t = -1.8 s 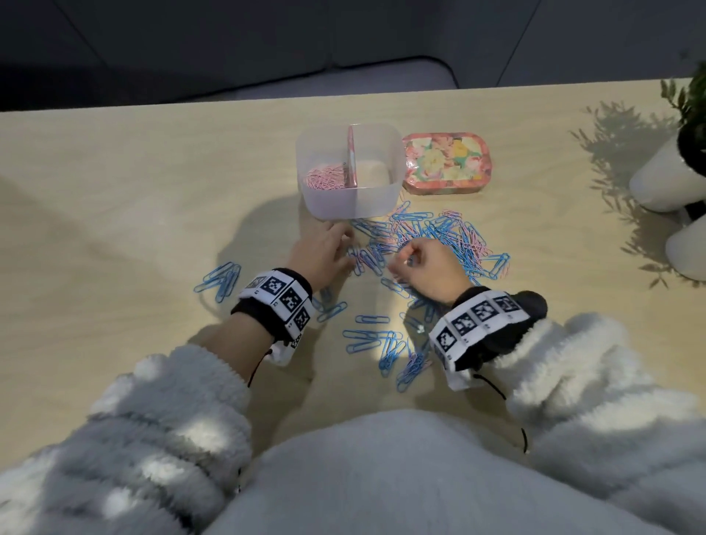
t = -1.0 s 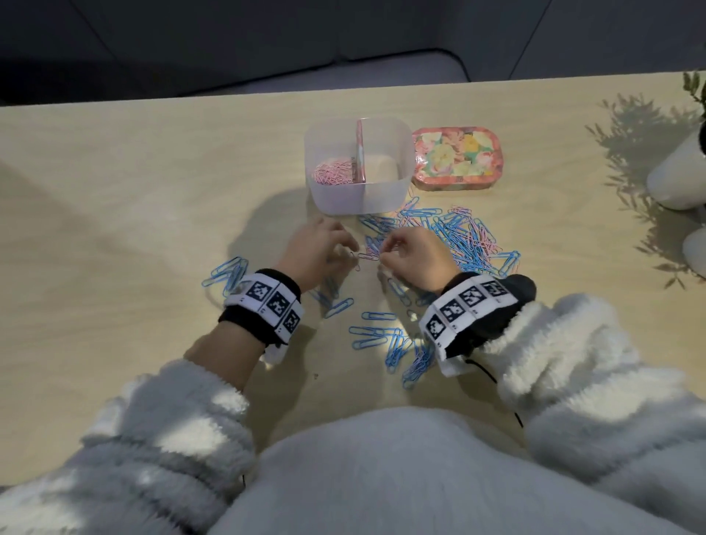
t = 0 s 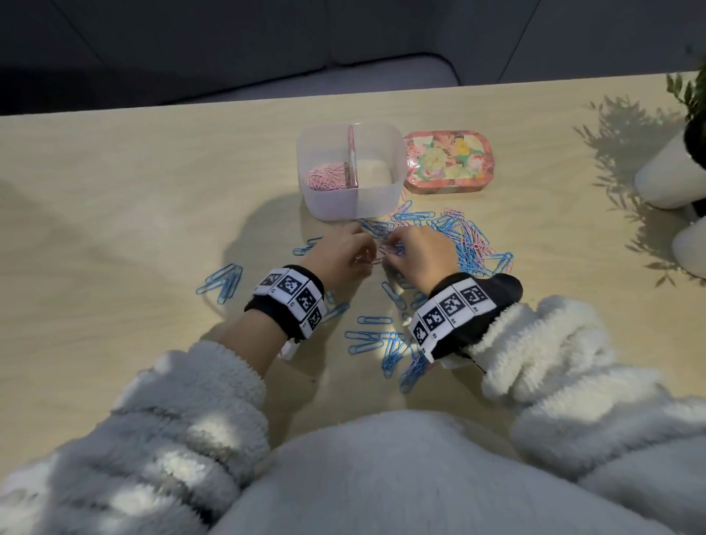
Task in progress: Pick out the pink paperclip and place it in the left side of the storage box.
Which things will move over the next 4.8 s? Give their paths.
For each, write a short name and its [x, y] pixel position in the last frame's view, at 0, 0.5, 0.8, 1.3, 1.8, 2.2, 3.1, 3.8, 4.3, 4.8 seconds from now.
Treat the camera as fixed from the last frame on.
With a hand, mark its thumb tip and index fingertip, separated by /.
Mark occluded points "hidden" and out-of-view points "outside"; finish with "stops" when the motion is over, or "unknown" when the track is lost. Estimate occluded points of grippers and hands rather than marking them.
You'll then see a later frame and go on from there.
pink paperclip: [374, 260] [367, 264] [362, 264] [338, 167] hidden hidden hidden hidden hidden hidden
pile of blue and pink paperclips: [458, 239] [458, 239] [458, 239] [458, 239] [458, 239] [458, 239] [452, 237] [420, 256] [455, 242] [434, 266]
left hand: [367, 270]/[369, 256] [356, 260]/[351, 256] [344, 265]/[341, 260] [328, 168]/[334, 168] [323, 176]/[340, 178] [345, 276]/[355, 276] [336, 252]/[334, 242] [337, 244]/[345, 232] [362, 259]/[362, 251] [354, 234]/[354, 250]
right hand: [388, 251]/[390, 244] [402, 242]/[404, 245] [418, 233]/[417, 224] [395, 253]/[394, 252] [374, 210]/[386, 219] [328, 153]/[317, 158] [393, 234]/[378, 227] [420, 251]/[406, 241] [388, 264]/[379, 264] [415, 279]/[421, 271]

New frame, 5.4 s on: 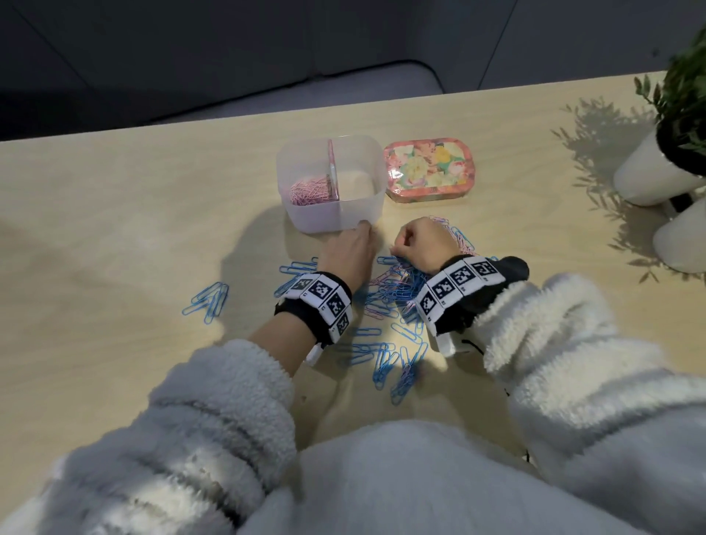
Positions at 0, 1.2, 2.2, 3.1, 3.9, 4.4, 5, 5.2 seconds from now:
left hand: [371, 237]/[364, 230] [363, 243]/[359, 248] [378, 273]/[371, 267] [303, 178]/[305, 182] [361, 287]/[359, 282] [346, 294]/[350, 293] [356, 301]/[353, 300] [357, 296]/[350, 295]
right hand: [393, 251]/[399, 254] [424, 236]/[421, 239] [400, 269]/[396, 266] [404, 273]/[417, 276] [390, 250]/[400, 254] [311, 175]/[307, 174] [416, 289]/[413, 296] [396, 294]/[398, 288]

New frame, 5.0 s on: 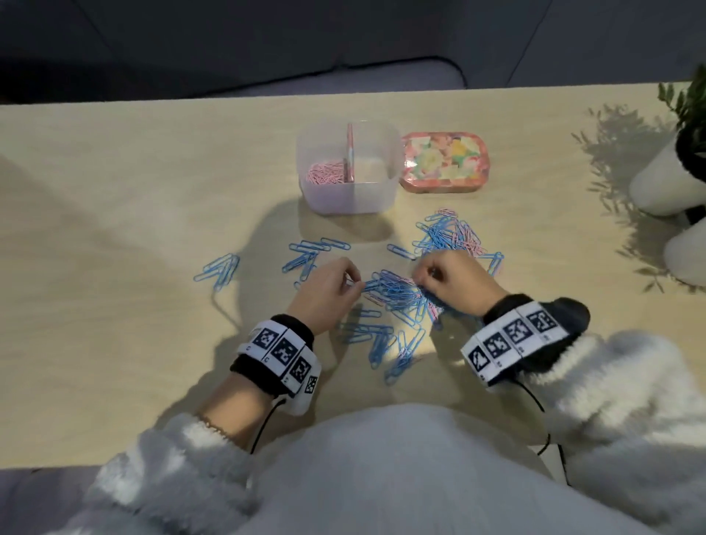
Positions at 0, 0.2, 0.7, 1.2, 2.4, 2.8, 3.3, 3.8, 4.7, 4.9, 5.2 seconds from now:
left hand: [360, 282]/[357, 282] [362, 278]/[355, 277] [380, 304]/[375, 296] [361, 288]/[360, 287] [348, 280]/[343, 278] [415, 346]/[398, 343] [381, 312]/[381, 321] [359, 287]/[363, 294] [382, 253]/[391, 252] [369, 261]/[374, 268] [394, 280]/[398, 287]
right hand: [419, 276]/[415, 283] [399, 280]/[402, 274] [431, 266]/[427, 266] [439, 263]/[439, 267] [371, 298]/[375, 295] [471, 290]/[468, 289] [416, 365]/[420, 358] [439, 342]/[445, 343] [429, 290]/[429, 310] [425, 330]/[446, 341] [442, 304]/[453, 317]

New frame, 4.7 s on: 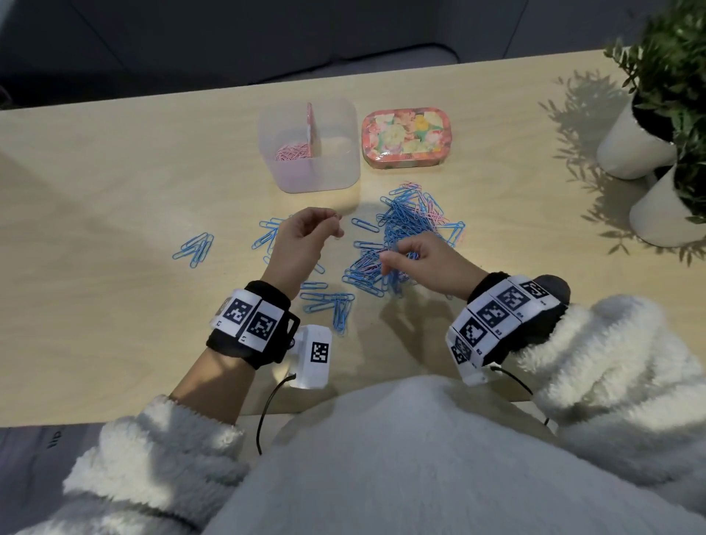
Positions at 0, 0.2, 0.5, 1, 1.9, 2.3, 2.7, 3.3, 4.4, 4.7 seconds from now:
left hand: [332, 220]/[340, 219] [327, 230]/[328, 236] [354, 249]/[359, 257] [342, 276]/[338, 269] [319, 238]/[321, 252] [370, 249]/[369, 256] [343, 257]/[344, 256] [351, 257]/[347, 260] [343, 236]/[348, 241] [342, 244]/[338, 242]
right hand: [379, 255]/[381, 274] [379, 294]/[402, 305] [398, 270]/[410, 283] [423, 269]/[417, 271] [431, 244]/[421, 243] [409, 241]/[429, 244] [381, 249]/[378, 248] [404, 246]/[398, 246] [388, 279]/[388, 278] [415, 258]/[417, 258]

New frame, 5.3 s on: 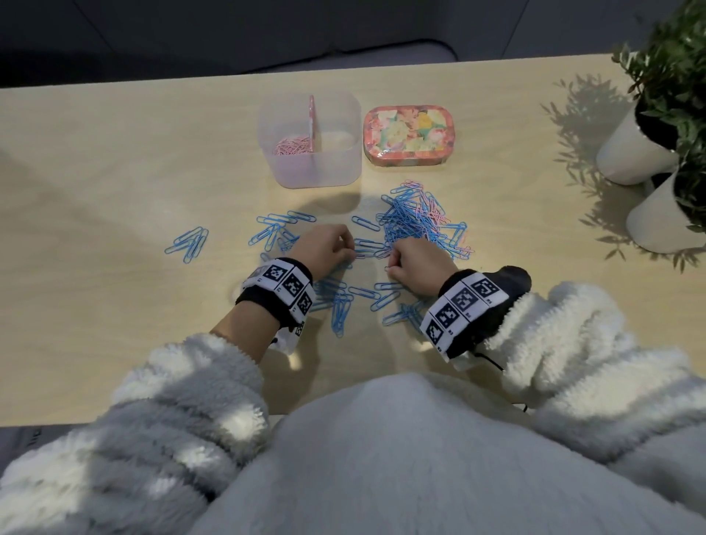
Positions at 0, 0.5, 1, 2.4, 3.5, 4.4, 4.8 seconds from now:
small bunch of pink paperclips: hidden [427, 256] hidden [296, 127] hidden hidden hidden
left hand: [354, 252]/[351, 248] [356, 248]/[352, 244] [346, 235]/[343, 239] [254, 168]/[279, 161] [411, 262]/[410, 254] [396, 228]/[403, 243] [408, 237]/[401, 237]
right hand: [390, 267]/[392, 269] [418, 238]/[415, 247] [397, 238]/[395, 241] [295, 113]/[293, 99] [421, 239]/[429, 237] [491, 232]/[484, 220] [460, 292]/[450, 283]

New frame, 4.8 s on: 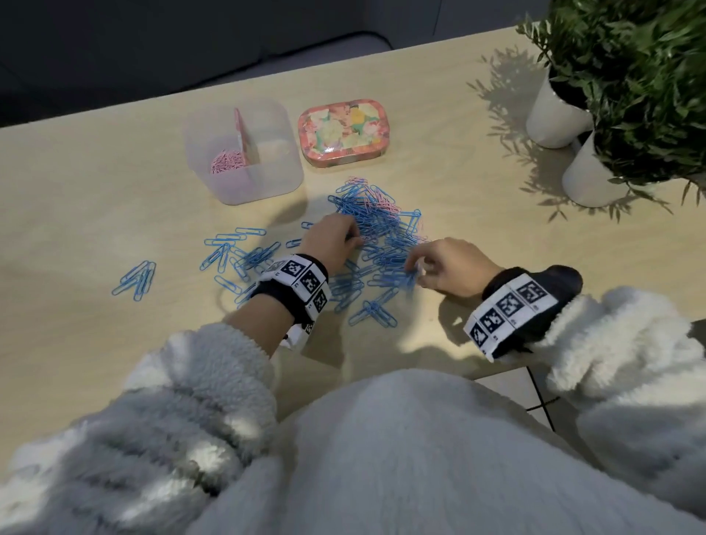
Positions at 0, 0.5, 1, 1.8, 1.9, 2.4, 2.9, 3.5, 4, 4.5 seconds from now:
pink paperclip: hidden [421, 234] [424, 239] [422, 234] [431, 223] [454, 241] [456, 238] hidden hidden hidden
pile of blue and pink paperclips: [377, 224] [377, 224] [377, 224] [377, 224] [377, 224] [377, 224] [377, 224] [377, 224] [358, 222] [358, 234]
left hand: [359, 234]/[354, 235] [337, 236]/[332, 249] [333, 229]/[341, 230] [379, 254]/[379, 254] [389, 244]/[391, 243] [411, 232]/[410, 223] [388, 253]/[389, 250] [416, 223]/[411, 223] [308, 200]/[308, 220] [336, 206]/[333, 225]
right hand: [418, 278]/[408, 271] [428, 232]/[420, 229] [426, 274]/[434, 275] [420, 238]/[429, 238] [436, 227]/[442, 227] [456, 248]/[466, 243] [461, 235]/[456, 234] [449, 206]/[456, 219] [371, 232]/[375, 217] [398, 232]/[397, 237]

